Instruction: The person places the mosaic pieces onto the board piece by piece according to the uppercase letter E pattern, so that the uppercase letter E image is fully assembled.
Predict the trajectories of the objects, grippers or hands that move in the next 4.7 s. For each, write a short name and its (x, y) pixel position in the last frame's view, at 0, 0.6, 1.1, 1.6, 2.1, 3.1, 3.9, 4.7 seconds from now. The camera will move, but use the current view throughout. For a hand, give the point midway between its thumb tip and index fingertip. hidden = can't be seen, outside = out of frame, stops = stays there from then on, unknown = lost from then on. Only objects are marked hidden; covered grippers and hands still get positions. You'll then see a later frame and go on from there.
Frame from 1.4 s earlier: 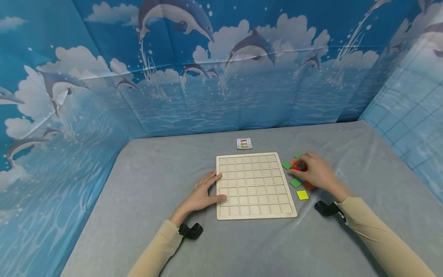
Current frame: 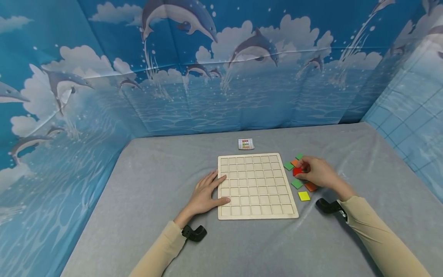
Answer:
red square tile: (298, 171) (285, 166) (260, 164) (247, 166) (242, 167) stops
right hand: (304, 173) (291, 168) (267, 165) (255, 165) (250, 166) stops

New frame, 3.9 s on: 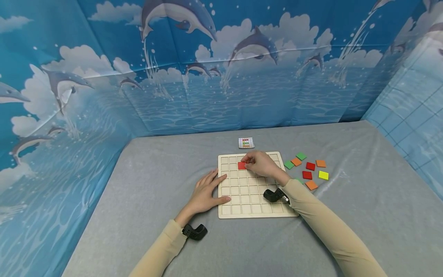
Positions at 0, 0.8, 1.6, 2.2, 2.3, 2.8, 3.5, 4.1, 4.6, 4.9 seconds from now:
right hand: (250, 164) (249, 164) (249, 166) (256, 171) (259, 172) (289, 174) (312, 175) stops

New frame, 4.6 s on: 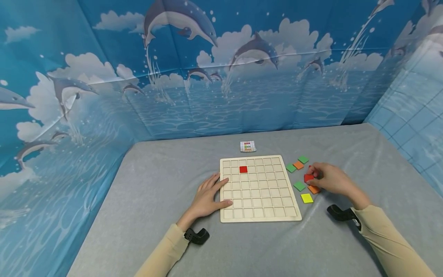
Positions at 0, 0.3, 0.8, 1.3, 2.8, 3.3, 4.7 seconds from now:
red square tile: (309, 178) (309, 178) (305, 176) (289, 174) (251, 169) stops
right hand: (315, 180) (314, 179) (312, 177) (297, 175) (260, 168) stops

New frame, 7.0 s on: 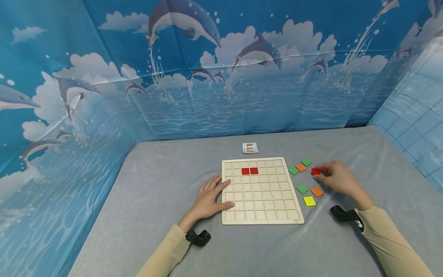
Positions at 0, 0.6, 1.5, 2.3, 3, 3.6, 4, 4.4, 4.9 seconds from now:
red square tile: (316, 172) (314, 175) (306, 173) (276, 171) (264, 171) stops
right hand: (322, 173) (320, 177) (310, 175) (282, 172) (271, 170) stops

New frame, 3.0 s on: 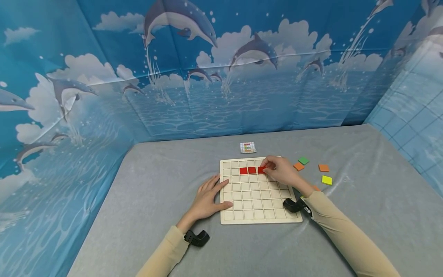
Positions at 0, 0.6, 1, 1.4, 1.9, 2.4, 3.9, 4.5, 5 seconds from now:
right hand: (269, 170) (269, 168) (269, 168) (269, 169) (269, 170) (278, 171) (334, 183) (333, 181) (328, 182)

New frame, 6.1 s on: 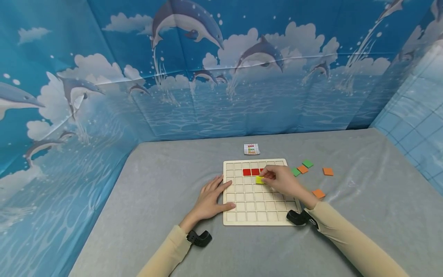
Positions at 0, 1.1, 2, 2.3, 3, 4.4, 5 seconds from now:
yellow square tile: (260, 180) (248, 180) stops
green square tile: (296, 172) (296, 172) (296, 172) (296, 172) hidden (303, 178) (302, 178)
right hand: (268, 180) (257, 178) (258, 181) (260, 184) (284, 176) (308, 180) (307, 178)

